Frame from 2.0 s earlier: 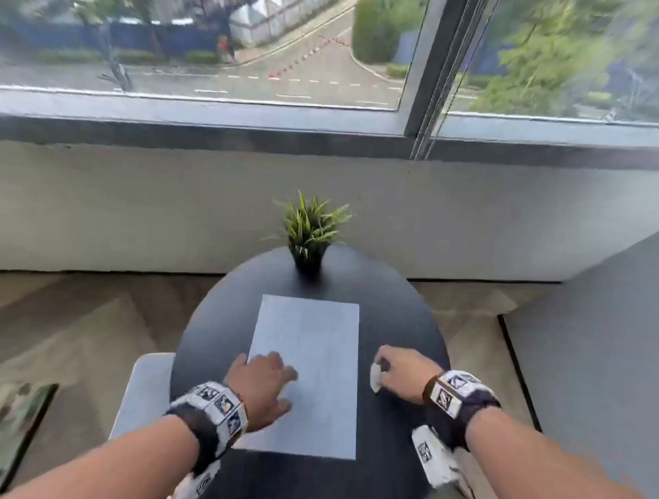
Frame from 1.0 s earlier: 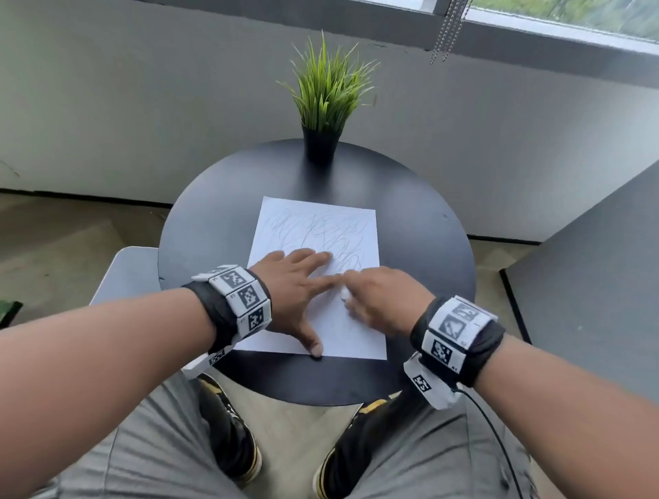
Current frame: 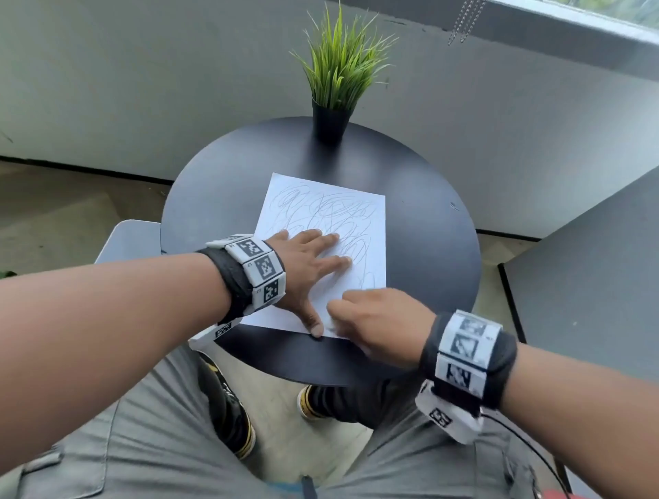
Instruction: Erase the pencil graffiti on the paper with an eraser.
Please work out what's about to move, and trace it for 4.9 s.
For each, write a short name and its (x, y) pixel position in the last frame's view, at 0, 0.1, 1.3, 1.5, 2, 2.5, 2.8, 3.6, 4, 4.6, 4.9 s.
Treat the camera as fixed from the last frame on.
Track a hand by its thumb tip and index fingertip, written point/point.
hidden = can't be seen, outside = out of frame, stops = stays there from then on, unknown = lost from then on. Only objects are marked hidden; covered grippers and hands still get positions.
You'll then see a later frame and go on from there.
small white eraser: (350, 279) (350, 280) (360, 288) (362, 290) (364, 290) (366, 290) (368, 290) (374, 289) (377, 288) hidden hidden
left hand: (323, 337)/(347, 257) (322, 337)/(348, 257) (324, 339)/(363, 266) (325, 339)/(363, 267) (341, 339)/(361, 268) (341, 339)/(363, 263) (340, 340)/(362, 266) (338, 338)/(360, 264) (352, 336)/(359, 267) (357, 342)/(370, 262) (357, 343)/(369, 262)
right hand: (346, 330)/(344, 326) (357, 288)/(355, 279) (354, 326)/(353, 325) (371, 296)/(366, 288) (368, 323)/(360, 314) (377, 296)/(362, 280) (373, 297)/(361, 281) (379, 303)/(388, 302) (378, 288)/(389, 284) (376, 289)/(383, 286) (375, 291)/(380, 287)

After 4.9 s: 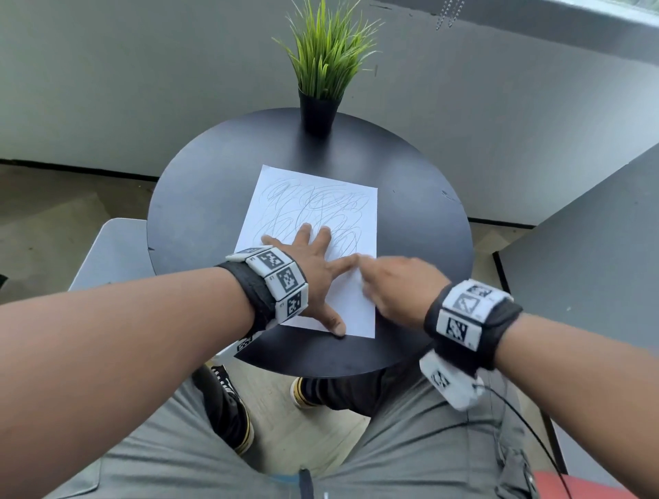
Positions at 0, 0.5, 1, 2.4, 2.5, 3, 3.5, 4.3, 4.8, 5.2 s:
left hand: (348, 335)/(359, 253) (345, 333)/(356, 250) (348, 335)/(351, 246) (321, 339)/(342, 251) (319, 339)/(340, 253) (320, 339)/(341, 253) (319, 342)/(341, 250) (302, 338)/(327, 257) (308, 338)/(327, 258) (308, 338)/(327, 258)
right hand: (365, 283)/(370, 278) (347, 311)/(346, 298) (352, 297)/(350, 284) (362, 264)/(368, 261) (339, 311)/(332, 301) (357, 275)/(352, 264) (354, 299)/(346, 292) (338, 315)/(331, 308) (331, 314)/(319, 302) (328, 332)/(314, 323)

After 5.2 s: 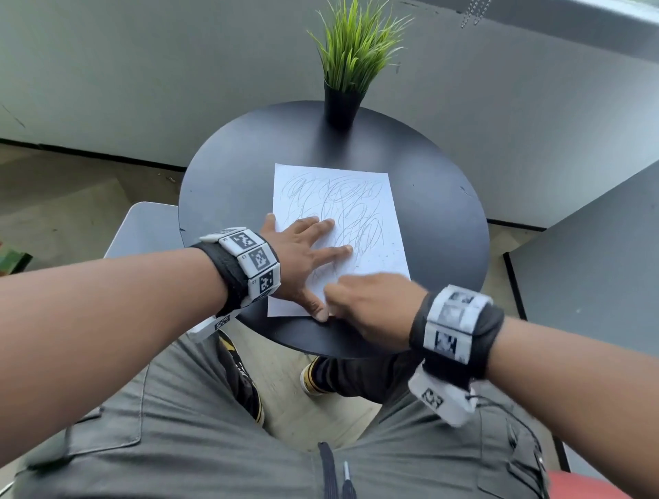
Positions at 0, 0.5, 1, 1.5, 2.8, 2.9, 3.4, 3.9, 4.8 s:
small white eraser: hidden hidden hidden (375, 265) (369, 260) (368, 262) (361, 276) (342, 285) (356, 283)
right hand: (350, 315)/(337, 306) (359, 284)/(351, 275) (377, 276)/(375, 270) (384, 254)/(381, 261) (369, 251)/(375, 253) (354, 280)/(357, 278) (362, 270)/(368, 271) (340, 279)/(343, 278) (356, 279)/(365, 278)

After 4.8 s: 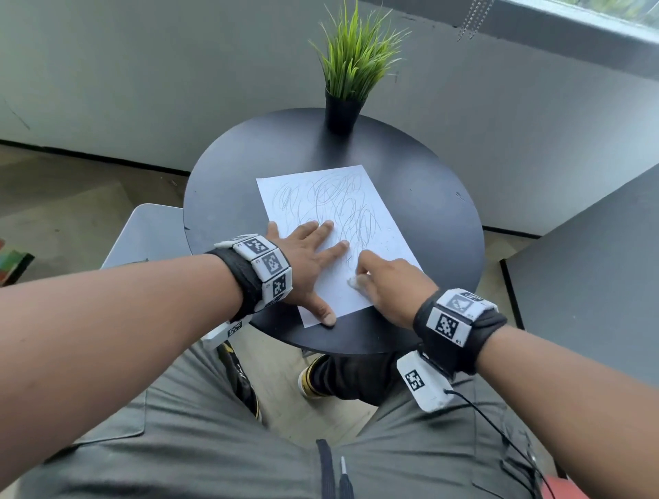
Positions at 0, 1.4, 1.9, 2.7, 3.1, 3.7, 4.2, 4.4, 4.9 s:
small white eraser: (354, 282) (323, 255) (330, 254) (333, 266) (322, 279) (314, 291) (333, 269) (326, 295) (323, 297)
white paper sheet with pencil scribbles: (335, 240) (371, 248) stops
left hand: (337, 324)/(345, 240) (317, 324)/(325, 238) (318, 323)/(324, 237) (318, 323)/(328, 240) (321, 314)/(328, 241) stops
right hand: (353, 278)/(363, 278) (321, 258)/(326, 251) (329, 250)/(334, 247) (332, 263)/(341, 262) (320, 278)/(324, 272) (319, 290)/(316, 283) (329, 266)/(335, 266) (330, 291)/(330, 290) (324, 294)/(325, 291)

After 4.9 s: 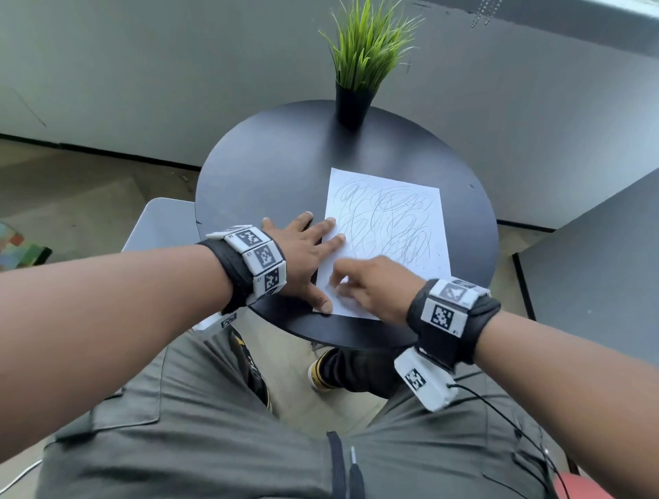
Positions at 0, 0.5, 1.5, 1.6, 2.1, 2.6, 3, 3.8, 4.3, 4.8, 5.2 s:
small white eraser: (335, 290) (360, 249) (371, 247) (371, 249) (359, 244) (347, 239) (349, 236) (352, 232) (355, 238) stops
white paper sheet with pencil scribbles: (383, 244) (384, 243) (384, 243) (382, 244) (388, 264) stops
left hand: (334, 311)/(340, 236) (336, 310)/(342, 234) (337, 313)/(340, 236) (343, 309)/(342, 241) (339, 301)/(337, 221) (334, 307)/(337, 223) (334, 308)/(337, 224) (335, 307)/(338, 223) (335, 307)/(343, 225) stops
right hand: (337, 287)/(337, 284) (359, 244)/(363, 245) (371, 245)/(376, 244) (374, 247)/(378, 246) (339, 292)/(346, 286) (354, 242)/(352, 238) (338, 270)/(334, 262) (353, 234)/(359, 232) (359, 240)/(364, 237) (346, 275)/(339, 269) (362, 241)/(365, 236)

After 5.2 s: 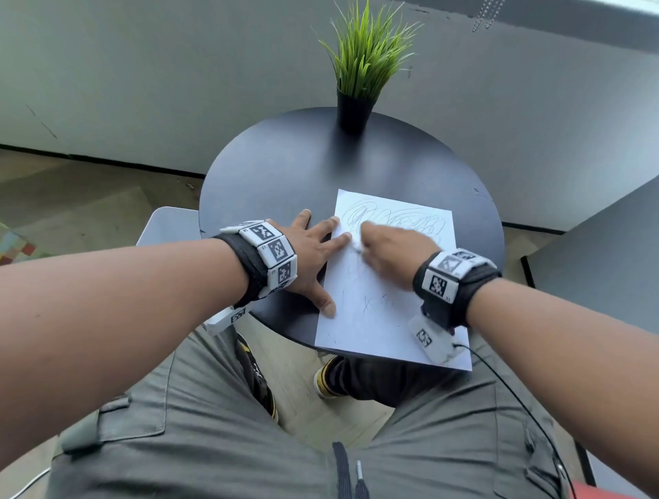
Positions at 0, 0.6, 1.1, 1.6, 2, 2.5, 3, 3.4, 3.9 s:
small white eraser: (359, 246) (366, 250) hidden hidden hidden hidden (374, 258) (377, 253) (381, 248)
left hand: (337, 318)/(349, 235) (336, 315)/(354, 239) (341, 319)/(358, 243) (333, 320)/(359, 244) (334, 316)/(357, 240) (332, 319)/(355, 242) (335, 317)/(356, 241) (334, 319)/(356, 241) (336, 321)/(350, 247)
right hand: (364, 248)/(367, 244) (369, 254)/(372, 249) (357, 285)/(350, 276) (355, 282)/(344, 276) (352, 288)/(344, 281) (367, 275)/(358, 268) (381, 258)/(384, 255) (371, 279)/(360, 268) (384, 247)/(391, 244)

